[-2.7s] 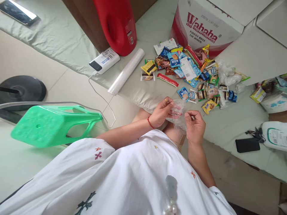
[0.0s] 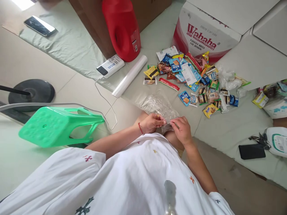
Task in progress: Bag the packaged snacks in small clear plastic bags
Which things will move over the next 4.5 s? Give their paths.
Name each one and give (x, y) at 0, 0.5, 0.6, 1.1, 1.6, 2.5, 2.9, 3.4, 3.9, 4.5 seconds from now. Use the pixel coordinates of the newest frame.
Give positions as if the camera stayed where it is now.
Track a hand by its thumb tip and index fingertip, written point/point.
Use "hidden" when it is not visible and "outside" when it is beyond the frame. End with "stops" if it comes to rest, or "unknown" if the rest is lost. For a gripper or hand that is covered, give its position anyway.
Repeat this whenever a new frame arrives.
clear plastic film sheet: (161, 109) (175, 120) (175, 120) (173, 122) (173, 122) (170, 117) (171, 113) (172, 111) (184, 110) (180, 104)
left hand: (168, 124)/(165, 123) (159, 119)/(156, 117) (156, 119)/(153, 118) (159, 115)/(155, 115) (157, 118)/(155, 117) (165, 108)/(163, 112) (164, 107)/(162, 110) (157, 97)/(154, 103) (161, 99)/(156, 103) (162, 94)/(157, 98)
right hand: (171, 122)/(169, 123) (195, 112)/(196, 113) (198, 114)/(198, 116) (180, 133)/(183, 118) (185, 119)/(182, 118) (173, 106)/(172, 103) (175, 114)/(177, 109) (189, 105)/(189, 108) (207, 104)/(206, 103) (193, 92)/(193, 93)

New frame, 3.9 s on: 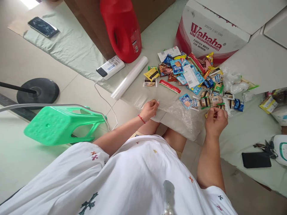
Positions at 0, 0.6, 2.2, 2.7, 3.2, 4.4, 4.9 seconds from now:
clear plastic film sheet: (185, 115) (181, 109) (179, 116) (183, 120) (183, 118) (172, 110) (172, 109)
white snack packet: (190, 76) (190, 76) (190, 76) (190, 76) (190, 76) (210, 82) (192, 70)
left hand: (161, 102)/(156, 107) (162, 97)/(157, 102) (166, 103)/(166, 103) (177, 121)/(180, 122) (175, 104)/(174, 102) (161, 108)/(165, 99) (161, 107)/(165, 99)
right hand: (210, 109)/(208, 108) (195, 97)/(195, 97) (161, 124)/(159, 123) (160, 121)/(157, 113) (155, 122)/(152, 120) (206, 86)/(212, 85) (188, 79)/(199, 74)

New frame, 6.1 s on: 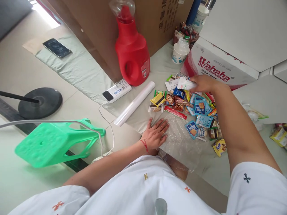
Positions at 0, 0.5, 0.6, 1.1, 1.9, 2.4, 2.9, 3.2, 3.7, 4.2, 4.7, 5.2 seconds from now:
clear plastic film sheet: (178, 139) (178, 139) (178, 140) (176, 141) (182, 145) (185, 142) (184, 141) (184, 142) (188, 139) (176, 140) (172, 139) (172, 140)
white snack packet: (199, 79) (188, 70) (209, 78) (176, 139) (185, 151) (191, 155) (185, 146) (186, 148) (185, 147) (176, 144) (171, 142) (171, 144)
white snack packet: (174, 84) (181, 69) (203, 76) (173, 136) (174, 142) hidden hidden hidden hidden hidden hidden hidden
left hand: (167, 136)/(170, 125) (167, 136)/(170, 125) (167, 135)/(170, 125) (165, 134)/(169, 123) (163, 141)/(163, 139) (181, 146)/(187, 141) (181, 137)/(183, 130) (181, 142)/(184, 138) (182, 138)/(184, 139) (176, 135)/(175, 118) (160, 133)/(159, 132) (169, 135)/(169, 135)

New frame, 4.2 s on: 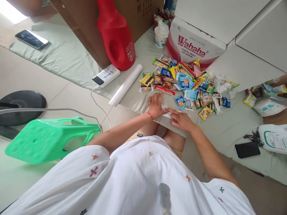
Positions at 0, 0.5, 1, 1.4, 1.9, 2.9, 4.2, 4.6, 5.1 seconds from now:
clear plastic film sheet: (167, 113) (164, 113) (163, 113) (161, 114) (163, 114) (165, 111) (167, 107) (165, 118) (168, 120)
white snack packet: (167, 114) (163, 113) (162, 113) (161, 114) (163, 115) hidden (167, 107) (165, 118) (168, 120)
left hand: (167, 110)/(164, 95) (152, 108)/(151, 109) (159, 107)/(160, 108) (147, 115)/(149, 115) (158, 111)/(158, 112) (166, 113)/(167, 111) (153, 97)/(158, 94) (168, 109)/(171, 107) (163, 102)/(171, 103)
right hand: (174, 121)/(172, 122) (173, 122)/(169, 121) (172, 121)/(169, 121) (170, 118)/(169, 118) (163, 118)/(158, 113) (170, 110)/(168, 111) (170, 110)/(168, 107) (170, 115)/(166, 114) (170, 120)/(168, 119)

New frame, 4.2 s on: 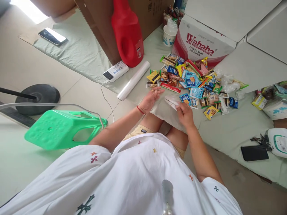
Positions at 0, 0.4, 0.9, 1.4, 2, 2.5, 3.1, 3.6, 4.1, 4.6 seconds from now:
clear plastic film sheet: (172, 104) (169, 114) (172, 116) (171, 116) (183, 113) (185, 117) (175, 124) (185, 117) (181, 117) (183, 118)
white snack packet: (172, 104) (169, 114) (172, 116) (171, 116) (183, 113) (185, 117) (175, 124) (185, 117) (180, 115) (183, 117)
left hand: (159, 92)/(164, 90) (174, 104)/(176, 104) (169, 98)/(177, 100) (171, 98)/(175, 96) (182, 107)/(183, 107) (187, 115)/(185, 113) (183, 112)/(185, 106) (182, 101)/(182, 104) (185, 115)/(184, 102) (187, 110)/(186, 113)
right hand: (175, 107)/(172, 104) (174, 111)/(171, 111) (175, 116)/(172, 115) (176, 119)/(172, 118) (184, 119)/(181, 119) (186, 119)/(183, 116) (180, 119)/(174, 122) (188, 119)/(184, 120) (193, 125)/(189, 120) (188, 124)/(186, 123)

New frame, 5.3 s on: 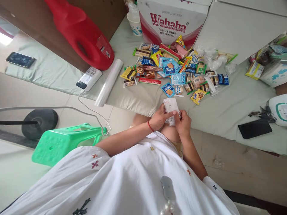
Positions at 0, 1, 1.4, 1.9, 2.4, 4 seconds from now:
clear plastic film sheet: (172, 110) (166, 120) (166, 119) (178, 120) (248, 99) (247, 56)
white snack packet: (172, 110) (166, 120) (166, 119) (178, 120) (248, 99) (247, 56)
left hand: (177, 112)/(174, 105) (171, 109)/(168, 115) (171, 108)/(169, 113) (179, 116)/(182, 124) (144, 94)/(144, 97) (144, 101)/(147, 103)
right hand: (175, 112)/(176, 115) (178, 111)/(173, 115) (175, 112)/(171, 111) (183, 119)/(182, 115) (258, 95)/(261, 98) (234, 65)/(233, 66)

